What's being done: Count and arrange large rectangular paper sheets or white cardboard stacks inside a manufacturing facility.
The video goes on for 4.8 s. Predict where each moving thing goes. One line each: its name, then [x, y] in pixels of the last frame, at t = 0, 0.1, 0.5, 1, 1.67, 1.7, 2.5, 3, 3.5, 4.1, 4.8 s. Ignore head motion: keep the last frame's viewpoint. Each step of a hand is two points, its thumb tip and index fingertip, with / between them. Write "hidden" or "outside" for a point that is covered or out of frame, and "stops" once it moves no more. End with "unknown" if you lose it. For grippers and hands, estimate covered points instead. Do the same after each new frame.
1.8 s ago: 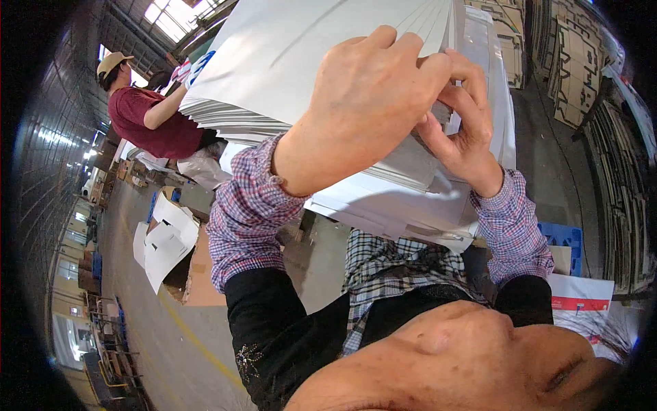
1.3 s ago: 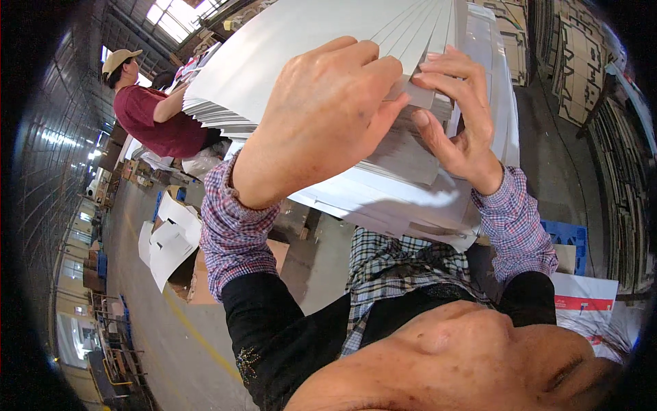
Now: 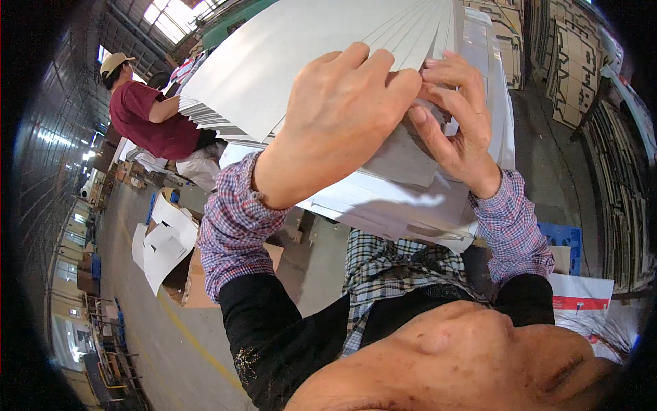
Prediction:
fanned white cardboard sheets: [323, 39] [322, 40] [323, 36] [323, 36] [325, 39] [323, 39] [325, 38] [320, 54] [320, 54] [320, 54] [330, 55]
left hand: [383, 96]/[396, 86] [380, 97]/[388, 89] [395, 107]/[395, 93] [405, 84]/[415, 72] [379, 100]/[378, 93] [381, 102]/[377, 95] [380, 87]/[396, 74] [417, 232]/[436, 219] [364, 284]/[390, 276] [284, 48]/[300, 28] [320, 79]/[311, 49]
right hand: [408, 112]/[413, 90] [414, 111]/[417, 90] [463, 96]/[447, 75] [411, 110]/[415, 85] [420, 106]/[417, 84] [425, 104]/[419, 85] [415, 108]/[418, 77] [467, 89]/[440, 68] [450, 95]/[440, 68] [450, 97]/[441, 68] [458, 99]/[445, 68]

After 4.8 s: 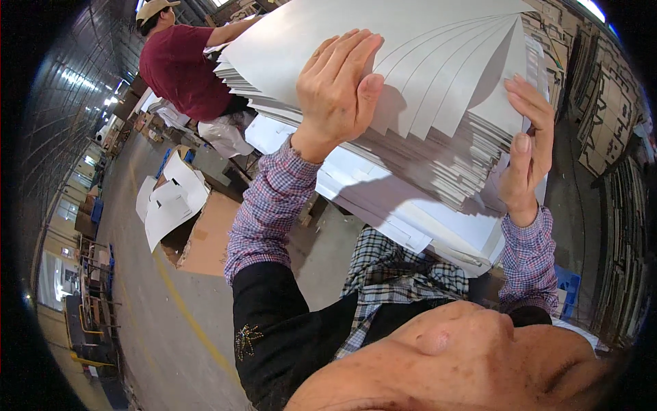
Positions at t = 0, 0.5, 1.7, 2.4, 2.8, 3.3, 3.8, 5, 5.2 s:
fanned white cardboard sheets: [395, 49] [382, 53] stops
left hand: [382, 71]/[378, 38] [312, 174]/[316, 172] [393, 207]/[401, 186] stops

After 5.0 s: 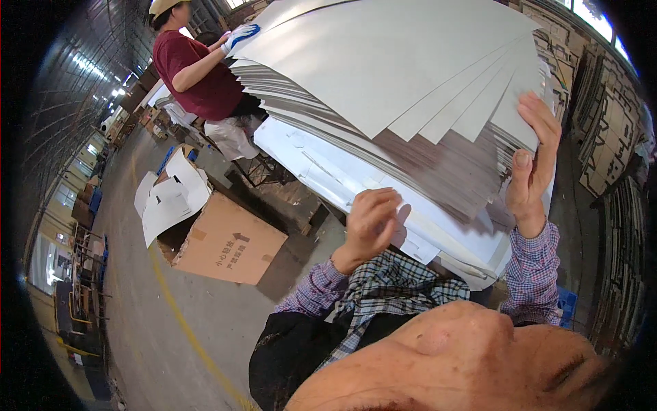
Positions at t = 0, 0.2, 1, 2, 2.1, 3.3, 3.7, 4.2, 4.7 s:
fanned white cardboard sheets: [400, 57] [400, 57] [399, 48] [406, 47] [407, 47] [377, 46] [375, 50] [381, 52] [381, 52]
left hand: [390, 213]/[397, 198] [338, 178]/[338, 167] [382, 119]/[387, 106] [415, 134]/[440, 113] [417, 135]/[443, 114] [421, 134]/[431, 112] [449, 147]/[462, 123] [451, 196]/[460, 189] [431, 227]/[430, 223]
right hand: [518, 149]/[519, 105] [516, 146]/[517, 105] [509, 147]/[514, 106] [501, 144]/[509, 107] [501, 144]/[509, 107] [512, 146]/[514, 101] [515, 148]/[517, 103] [515, 151]/[518, 104] [527, 154]/[527, 107]

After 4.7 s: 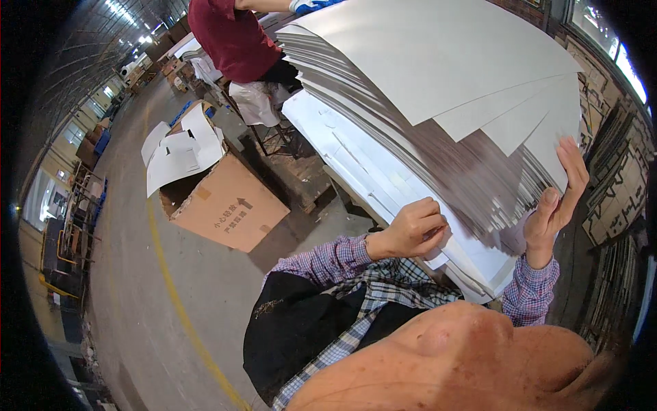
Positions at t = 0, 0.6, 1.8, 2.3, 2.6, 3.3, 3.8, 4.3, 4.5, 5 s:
fanned white cardboard sheets: [443, 57] [443, 57] [493, 63] [487, 63] [488, 64] [490, 62] [482, 55] [444, 50] [440, 46] [479, 74]
left hand: [443, 232]/[443, 228] [442, 222]/[443, 218] [486, 153]/[503, 134] [505, 176]/[532, 150] [509, 177]/[533, 148] [506, 176]/[532, 148] [488, 142]/[517, 121] [472, 129]/[498, 116] [480, 111]/[493, 99] [493, 147]/[518, 121]
right hand: [552, 188]/[561, 146] [555, 189]/[562, 146] [533, 174]/[547, 144] unknown

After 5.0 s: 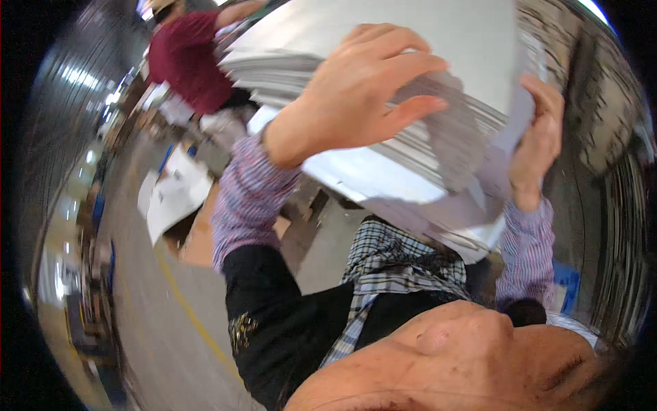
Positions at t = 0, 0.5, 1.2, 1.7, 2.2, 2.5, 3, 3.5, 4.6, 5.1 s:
fanned white cardboard sheets: [390, 36] [415, 14] [361, 22] [389, 20] [411, 23] [406, 25] [394, 22] [395, 20] stops
left hand: [432, 104]/[448, 68] [492, 116]/[508, 107] [490, 119]/[491, 106] [463, 128]/[487, 110] [451, 120]/[466, 100] [448, 105]/[469, 91] [430, 95]/[456, 83] [436, 119]/[459, 99] [444, 113]/[460, 91] [464, 107]/[477, 92]
right hand: [544, 117]/[525, 81] [548, 105]/[523, 92] [535, 101]/[519, 103] [530, 102]/[520, 103] [518, 107]/[513, 106] [468, 118]/[478, 90] [453, 121]/[465, 100] [481, 115]/[488, 91] [486, 117]/[478, 89] [483, 116]/[503, 81]

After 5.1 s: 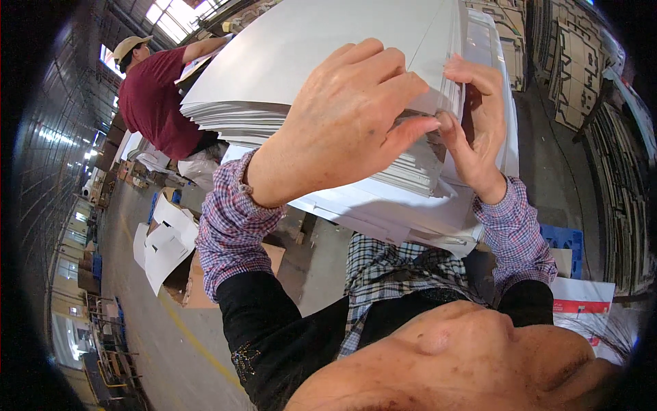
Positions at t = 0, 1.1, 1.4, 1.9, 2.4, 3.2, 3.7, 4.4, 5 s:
left hand: [412, 111]/[421, 92] [401, 116]/[409, 94] [405, 112]/[413, 91] [410, 86]/[422, 79] [396, 107]/[401, 87] [406, 94]/[418, 85] [406, 113]/[408, 93] [426, 93]/[427, 82] [397, 103]/[393, 92]
right hand: [436, 113]/[448, 72] [435, 113]/[428, 87] [437, 111]/[438, 74] [420, 117]/[422, 93] [440, 114]/[428, 91] [422, 118]/[427, 93] [437, 112]/[430, 90] [426, 119]/[428, 94] [449, 109]/[436, 92]

